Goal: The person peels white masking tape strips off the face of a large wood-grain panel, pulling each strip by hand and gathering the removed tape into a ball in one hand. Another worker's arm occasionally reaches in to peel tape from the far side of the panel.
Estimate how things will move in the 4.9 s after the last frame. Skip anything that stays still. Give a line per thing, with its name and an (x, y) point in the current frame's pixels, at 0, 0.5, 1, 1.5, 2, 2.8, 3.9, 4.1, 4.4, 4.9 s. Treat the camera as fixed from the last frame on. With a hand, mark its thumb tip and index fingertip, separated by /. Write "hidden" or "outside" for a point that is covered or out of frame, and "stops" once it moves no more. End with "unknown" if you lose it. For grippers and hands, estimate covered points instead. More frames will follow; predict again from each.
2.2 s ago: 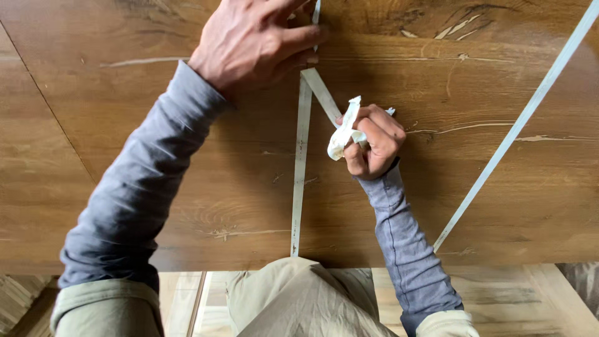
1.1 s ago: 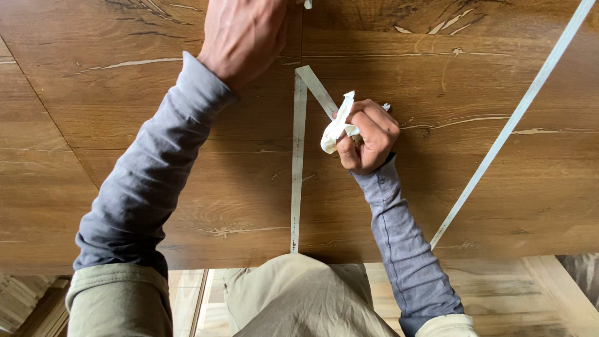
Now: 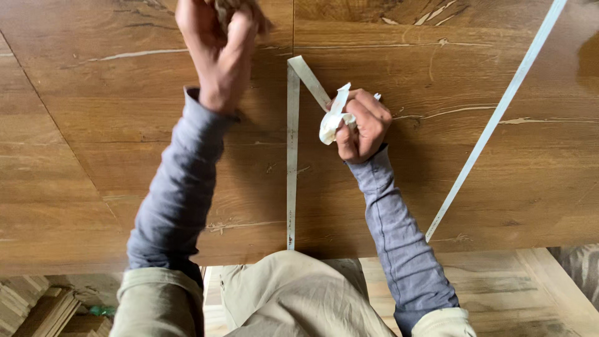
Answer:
crumpled white masking tape wad: (334, 120) (313, 142) (315, 162) (310, 194) (309, 257) (329, 336) (322, 221) (322, 236) (310, 291) (309, 326)
left hand: (244, 12)/outside (293, 72)/(286, 36) (291, 84)/(299, 61) (291, 111)/(299, 94) (294, 174)/(299, 165) (308, 242)/(312, 241) (305, 277)/(284, 264) (309, 241)/(294, 223) (302, 225)/(299, 212) (300, 232)/(298, 228)
right hand: (335, 121)/(336, 111) (321, 143)/(311, 121) (316, 165)/(311, 140) (311, 201)/(306, 171) (314, 265)/(306, 240) outside/(327, 318) (337, 223)/(335, 226) (341, 243)/(342, 242) (325, 295)/(331, 290) (326, 330)/(334, 325)

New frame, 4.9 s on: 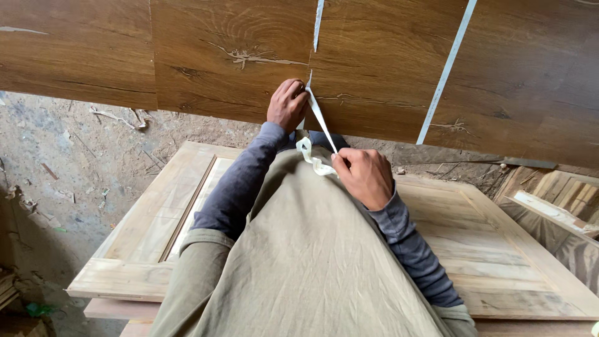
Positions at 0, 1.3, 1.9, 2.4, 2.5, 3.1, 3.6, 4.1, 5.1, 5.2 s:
crumpled white masking tape wad: (315, 157) (317, 108) (322, 70) (360, 68) (376, 46) (372, 5) (372, 13) stops
left hand: (310, 99)/(309, 91) (307, 120)/(309, 127) (322, 90)/(318, 58) (307, 73)/(310, 61) (309, 74)/(307, 56) (309, 59)/(318, 51) (309, 72)/(313, 59) (306, 68)/(307, 59) (302, 55)/(310, 42) (303, 52)/(311, 36)
right hand: (334, 154)/(340, 161) (338, 116)/(330, 94) (334, 67)/(329, 68) (363, 57)/(360, 58) (382, 33)/(378, 38) (382, 2)/(385, 7) (381, 11)/(384, 19) stops

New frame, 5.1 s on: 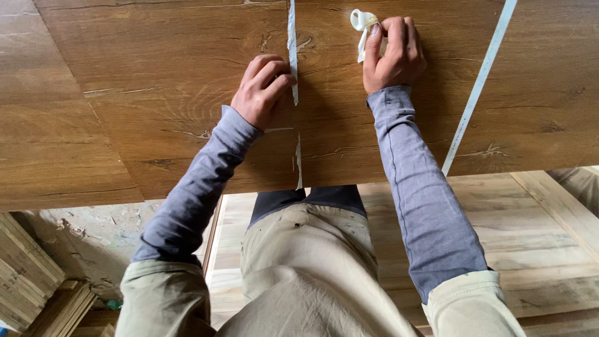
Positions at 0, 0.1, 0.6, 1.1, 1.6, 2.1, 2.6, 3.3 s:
crumpled white masking tape wad: (363, 28) (364, 27) (355, 30) (354, 38) (355, 39) (354, 37) stops
torn white masking tape piece: (292, 47) (292, 47) (292, 47) (285, 40) (283, 34) (283, 7) outside (244, 93)
left hand: (288, 97)/(294, 83) (288, 96)/(293, 78) (287, 114)/(291, 101) (263, 62)/(264, 63) (269, 3)/(271, 8) outside outside (226, 75)/(227, 59)
right hand: (377, 24)/(384, 34) (377, 23)/(383, 33) (370, 29)/(376, 35) (367, 35)/(373, 40) (366, 37)/(373, 41) (366, 34)/(372, 40) stops

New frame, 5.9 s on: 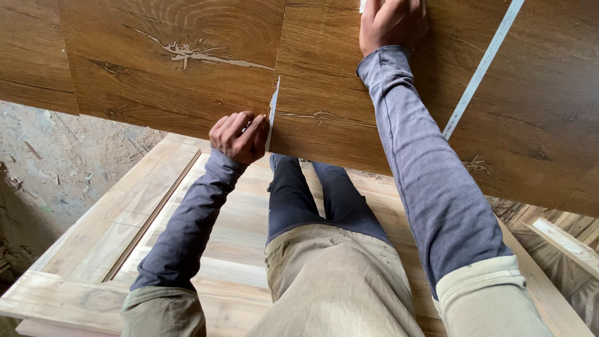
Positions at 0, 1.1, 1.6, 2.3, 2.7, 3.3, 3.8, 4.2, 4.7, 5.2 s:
crumpled white masking tape wad: (362, 6) hidden hidden outside outside outside outside outside outside outside
torn white masking tape piece: hidden hidden hidden hidden hidden (246, 111) (234, 127) hidden hidden hidden
torn white masking tape piece: (272, 110) (272, 110) (272, 110) (272, 110) (272, 110) (272, 110) (272, 110) (272, 110) (262, 122) (261, 122)
left hand: (263, 120)/(262, 116) (269, 124)/(266, 116) (269, 121)/(256, 122) (270, 119)/(269, 112) (267, 115)/(265, 109) (268, 125)/(264, 115) (258, 129)/(253, 142) (262, 169)/(259, 170) (268, 159)/(268, 160) (260, 160)/(260, 168)

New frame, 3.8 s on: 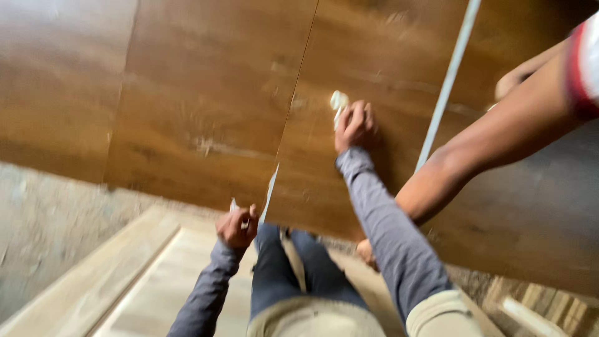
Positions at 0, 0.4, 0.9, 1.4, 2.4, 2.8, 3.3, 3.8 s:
crumpled white masking tape wad: (339, 105) (342, 106) (341, 117) (335, 118) (339, 122) (340, 123) (338, 122) (304, 173)
torn white masking tape piece: (234, 204) hidden hidden hidden hidden hidden (217, 197) (204, 232)
torn white masking tape piece: (270, 193) (270, 193) (266, 200) (264, 204) (269, 188) (268, 172) (256, 197) (228, 236)
left hand: (254, 207)/(249, 217) (252, 242)/(249, 243) (257, 233)/(257, 234) (251, 234)/(250, 241) (250, 215)/(247, 223) (254, 210)/(246, 220) (230, 205)/(208, 216) (199, 227)/(198, 225)
right hand: (348, 107)/(353, 111) (352, 107)/(357, 112) (349, 116)/(356, 115) (343, 120)/(350, 121) (346, 126)/(353, 132) (347, 127)/(354, 133) (346, 127)/(353, 132) (316, 167)/(313, 170)

